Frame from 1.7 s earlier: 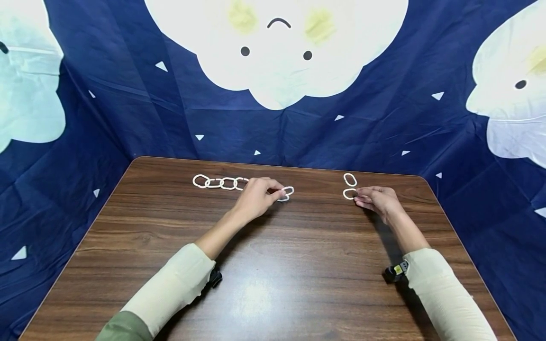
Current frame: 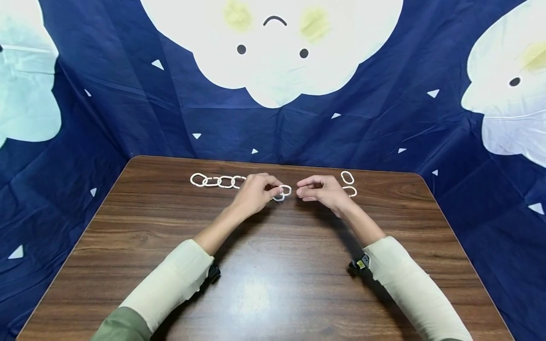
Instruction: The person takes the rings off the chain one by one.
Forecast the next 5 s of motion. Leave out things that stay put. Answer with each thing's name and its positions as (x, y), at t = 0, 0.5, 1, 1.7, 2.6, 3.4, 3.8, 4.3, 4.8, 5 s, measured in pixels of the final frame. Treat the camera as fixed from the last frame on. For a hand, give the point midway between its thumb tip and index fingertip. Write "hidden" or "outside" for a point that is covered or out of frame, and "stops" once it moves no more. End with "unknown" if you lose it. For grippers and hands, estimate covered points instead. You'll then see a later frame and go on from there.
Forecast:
right hand: (292, 189) (284, 189) (281, 191) (280, 188) stops

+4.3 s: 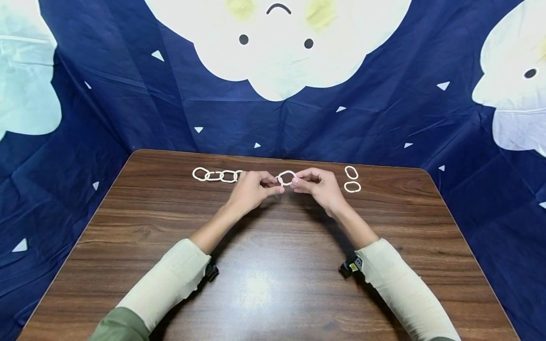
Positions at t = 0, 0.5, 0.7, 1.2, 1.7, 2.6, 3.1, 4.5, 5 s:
white plastic ring: (287, 178) (285, 177) (285, 177) (287, 177) (289, 176) (289, 176) (293, 177) (330, 180) (334, 185)
right hand: (287, 179) (284, 181) (284, 181) (285, 181) (287, 181) (286, 181) (291, 182) (327, 185) (332, 186)

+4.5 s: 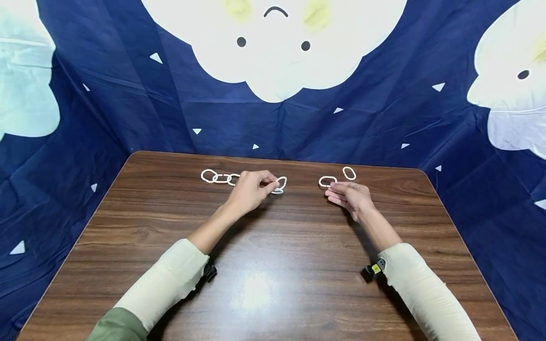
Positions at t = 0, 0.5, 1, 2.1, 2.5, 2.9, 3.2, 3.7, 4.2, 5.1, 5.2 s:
right hand: (325, 185) (329, 187) (332, 190) (322, 193) (314, 190) (303, 188) (293, 186) (283, 187) (281, 185) stops

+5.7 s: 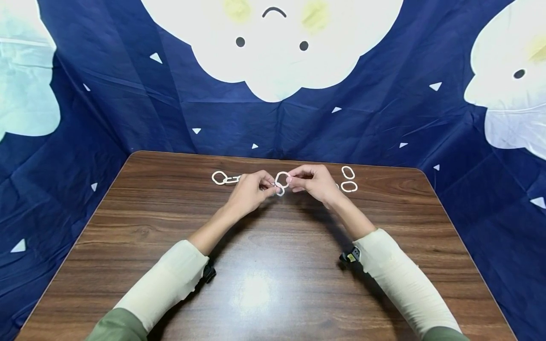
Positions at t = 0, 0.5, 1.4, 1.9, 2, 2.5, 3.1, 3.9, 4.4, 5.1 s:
white plastic chain: (238, 178) (240, 179) (239, 179) (237, 180) (238, 180) (278, 185) (280, 188) stops
white plastic ring: (282, 179) (281, 176) (281, 175) (284, 177) (285, 177) (287, 176) (286, 175) (285, 176) (289, 176) (308, 175)
right hand: (280, 179) (280, 175) (280, 177) (283, 177) (283, 177) (285, 178) (284, 179) (282, 177) (286, 177) (304, 178)

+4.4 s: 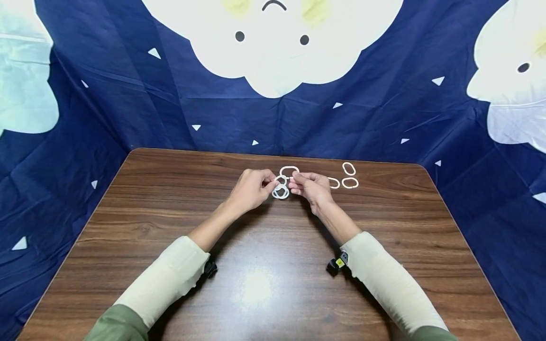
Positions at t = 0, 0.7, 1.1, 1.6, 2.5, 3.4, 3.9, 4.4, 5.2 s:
white plastic ring: (289, 172) (308, 172) (316, 168) (325, 169) stops
right hand: (287, 174) (305, 174) (314, 171) (321, 170) (324, 172) (310, 179) (296, 181) (290, 179) (280, 181)

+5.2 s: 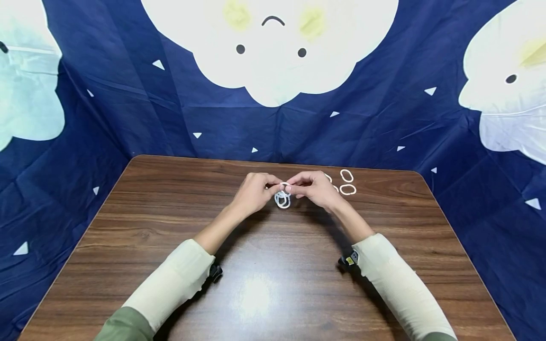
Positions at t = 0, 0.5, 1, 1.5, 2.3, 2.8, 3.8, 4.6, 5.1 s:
white plastic ring: (285, 188) (287, 184) (287, 179) (287, 178) (288, 178) (288, 177) (295, 179) (290, 180) (288, 181)
right hand: (279, 187) (280, 182) (281, 175) (282, 173) (282, 173) (284, 173) (291, 175) (287, 179) (284, 181)

